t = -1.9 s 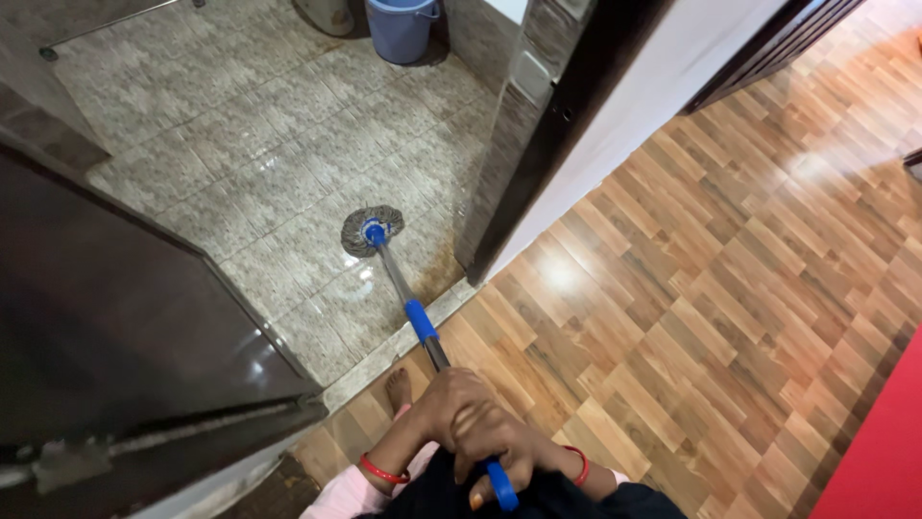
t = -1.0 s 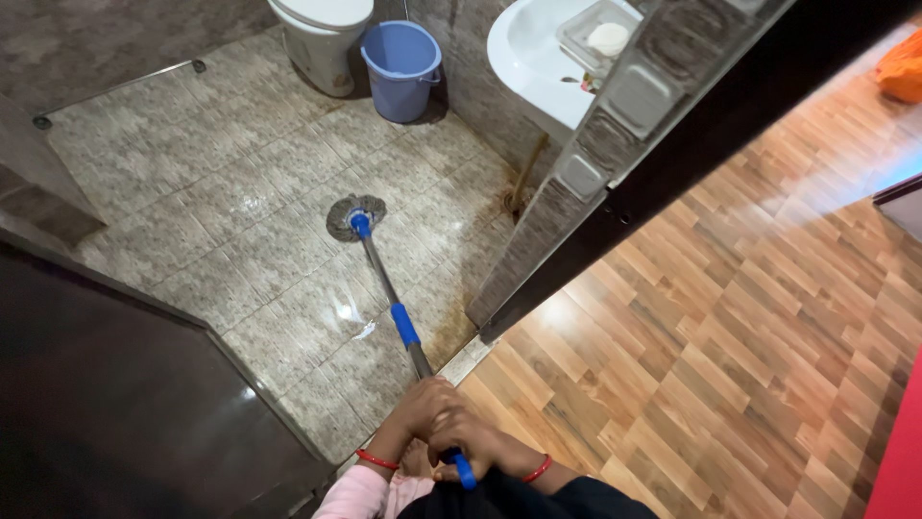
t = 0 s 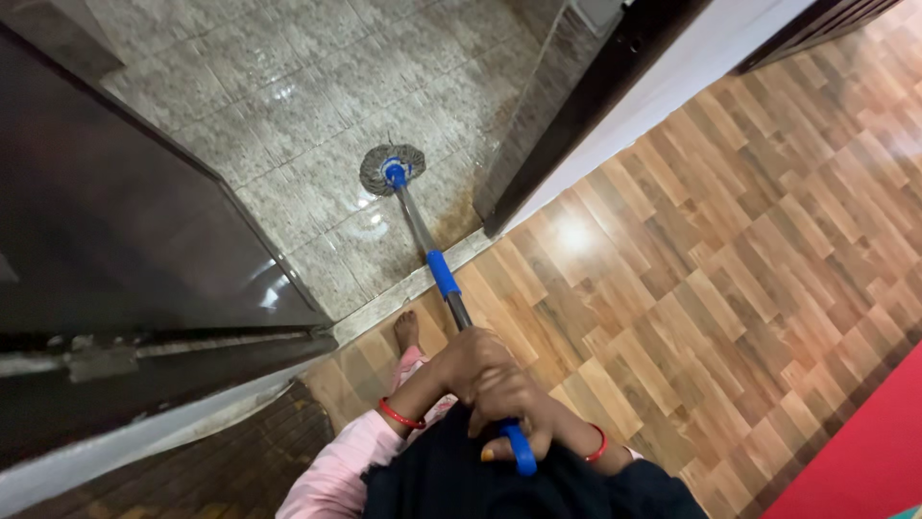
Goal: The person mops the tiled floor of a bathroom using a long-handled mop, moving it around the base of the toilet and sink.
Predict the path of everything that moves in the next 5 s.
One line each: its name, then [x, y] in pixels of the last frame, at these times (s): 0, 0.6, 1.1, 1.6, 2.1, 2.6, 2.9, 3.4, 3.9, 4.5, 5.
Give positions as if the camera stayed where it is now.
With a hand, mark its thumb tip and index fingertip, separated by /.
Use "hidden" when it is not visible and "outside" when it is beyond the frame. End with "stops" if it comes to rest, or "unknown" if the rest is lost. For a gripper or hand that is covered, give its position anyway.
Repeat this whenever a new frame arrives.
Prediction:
long-handled blue and steel mop: [442, 274] [371, 173] [382, 199] [445, 270] [480, 292] [381, 188] [361, 155] [402, 213] [466, 285] [465, 236] [371, 156]
left hand: [491, 396]/[501, 373] [407, 292]/[414, 275] [409, 326]/[410, 313] [489, 392]/[493, 364] [538, 430]/[540, 397] [433, 326]/[439, 302] [396, 281]/[393, 263] [425, 343]/[433, 316] [535, 399]/[522, 380] [549, 365]/[545, 343] [441, 270]/[438, 253]
right hand: [489, 454]/[478, 435] [369, 313]/[373, 302] [376, 348]/[381, 334] [496, 435]/[493, 414] [568, 500]/[541, 460] [404, 342]/[401, 321] [357, 291]/[358, 276] [419, 359]/[414, 337] [678, 457]/[625, 428] [581, 403]/[573, 392] [420, 277]/[430, 280]

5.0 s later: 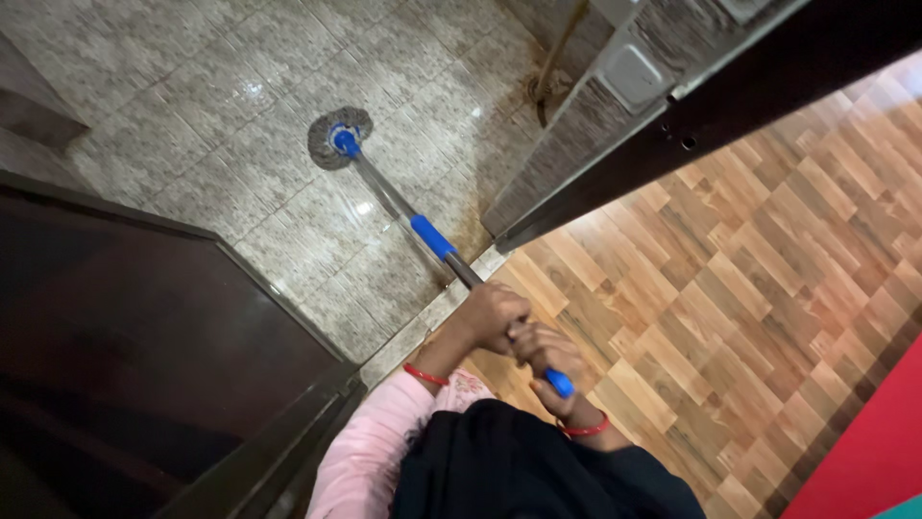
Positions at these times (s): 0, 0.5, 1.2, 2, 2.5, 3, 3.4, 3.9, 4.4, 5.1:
long-handled blue and steel mop: [432, 238] [406, 241] [606, 428] [443, 301] [338, 217] [446, 324] [565, 436] [517, 378] [380, 274] [420, 297]
left hand: [520, 336]/[515, 321] [469, 338]/[464, 324] [730, 503]/[717, 478] [577, 372]/[568, 362] [441, 279]/[426, 263] [543, 379]/[534, 365] [670, 478]/[661, 452] [637, 446]/[626, 431] [504, 333]/[497, 325] [552, 340]/[550, 334]
right hand: [533, 383]/[537, 376] [480, 394]/[484, 382] outside [616, 466]/[614, 446] [443, 324]/[440, 319] [569, 453]/[566, 445] outside outside [509, 399]/[509, 388] [566, 424]/[567, 413]

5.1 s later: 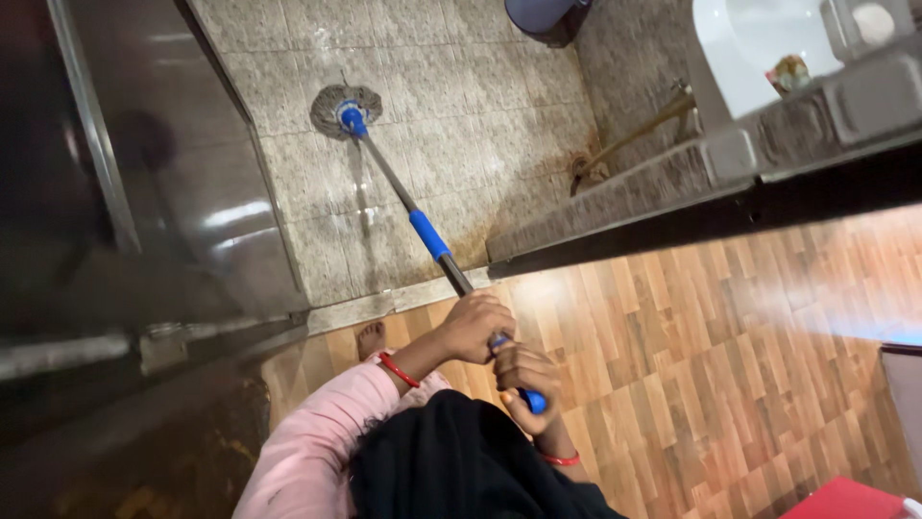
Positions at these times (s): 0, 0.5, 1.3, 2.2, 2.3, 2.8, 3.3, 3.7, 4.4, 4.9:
long-handled blue and steel mop: [428, 235] [501, 395] [469, 285] [461, 224] [480, 258] [543, 438] [552, 410] [537, 283] [478, 136] [533, 261]
left hand: [502, 344]/[504, 337] outside [520, 430]/[522, 413] [509, 338]/[516, 326] [532, 380]/[535, 359] outside outside [581, 434]/[594, 402] [493, 258]/[497, 234] [563, 382]/[560, 350]
right hand: [500, 395]/[503, 388] outside [567, 518]/[565, 501] [514, 376]/[523, 384] [548, 419]/[556, 429] outside outside [646, 478]/[638, 478] [495, 259]/[503, 264] [607, 420]/[612, 416]

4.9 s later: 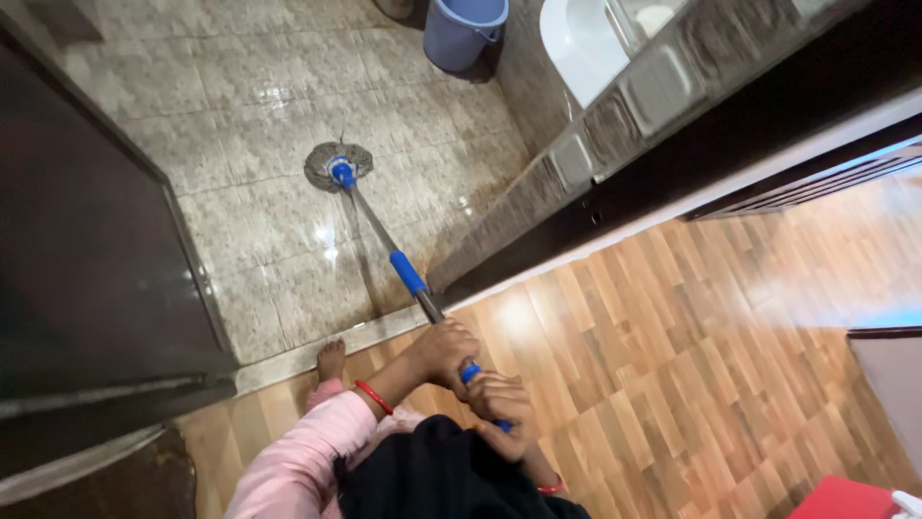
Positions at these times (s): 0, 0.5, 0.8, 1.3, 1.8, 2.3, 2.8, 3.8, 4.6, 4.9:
long-handled blue and steel mop: [408, 272] [431, 355] [400, 282] [320, 150] [334, 176] [410, 290] [409, 308] [286, 129] [339, 239] [317, 186]
left hand: [470, 393]/[464, 361] [531, 489]/[517, 435] [493, 415]/[476, 372] [391, 251]/[383, 238] [387, 274]/[385, 266] [467, 369]/[455, 361] [474, 428]/[485, 386] [352, 256]/[349, 238] [406, 374]/[430, 342] [374, 328]/[373, 307]
right hand: [473, 424]/[485, 419] outside [535, 462]/[521, 448] [374, 260]/[384, 262] [382, 303]/[393, 295] [499, 440]/[503, 421] [491, 496]/[493, 461] [328, 269]/[342, 262] [402, 409]/[419, 397] [358, 347]/[382, 335]

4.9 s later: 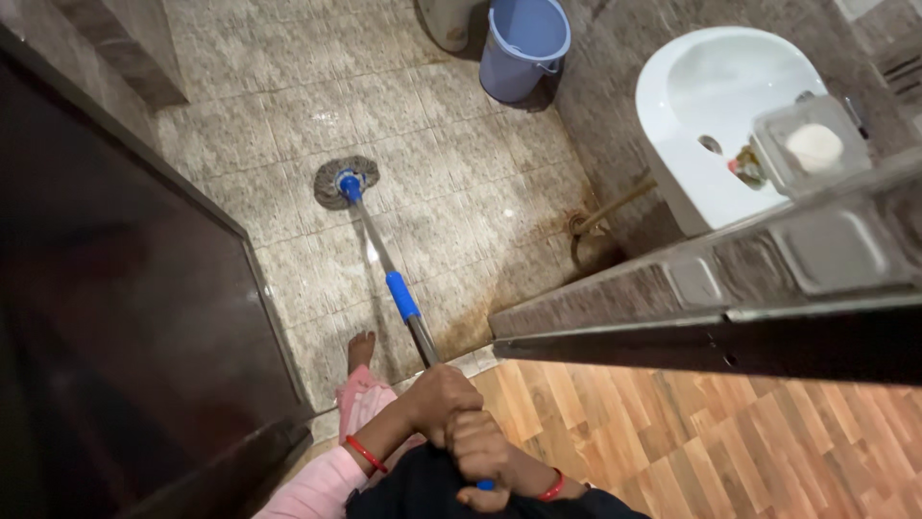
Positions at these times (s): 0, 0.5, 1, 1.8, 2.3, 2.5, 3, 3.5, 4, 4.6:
long-handled blue and steel mop: [402, 296] [338, 164] [336, 136] [460, 368] [415, 246] [388, 185] [373, 133] [411, 243] [456, 376] [447, 234]
left hand: [461, 434]/[459, 413] [378, 284]/[379, 267] [377, 252]/[374, 235] outside [458, 402]/[472, 384] [409, 327]/[420, 310] [387, 252]/[390, 240] [457, 391]/[461, 372] outside [475, 395]/[490, 376]
right hand: [463, 494]/[482, 471] [360, 301]/[373, 294] [350, 275]/[357, 266] outside [448, 421]/[468, 411] [398, 334]/[418, 327] [365, 260]/[374, 252] [432, 410]/[451, 407] outside [485, 408]/[483, 407]

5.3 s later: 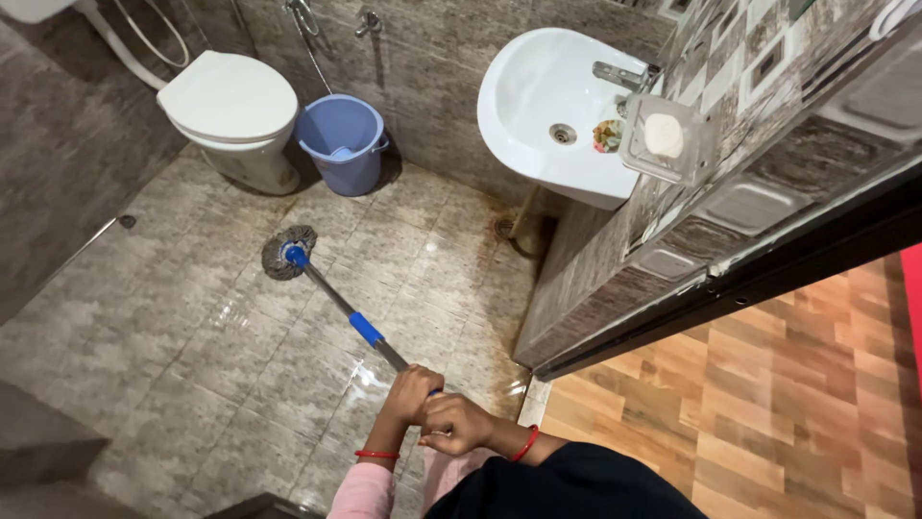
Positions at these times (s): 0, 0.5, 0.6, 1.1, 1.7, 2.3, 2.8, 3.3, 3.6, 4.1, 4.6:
long-handled blue and steel mop: [366, 329] [486, 438] [526, 466] outside [435, 450] [389, 418] [551, 511] outside [528, 517] [366, 445] [396, 467]
left hand: [446, 401]/[433, 393] [604, 488]/[580, 466] [645, 512]/[621, 491] outside [587, 490]/[570, 473] [505, 461]/[489, 452] [663, 510]/[648, 504] outside outside [471, 505]/[456, 489] outside/[483, 504]
right hand: [422, 440]/[431, 439] outside outside outside outside [506, 516]/[514, 507] outside outside outside outside outside

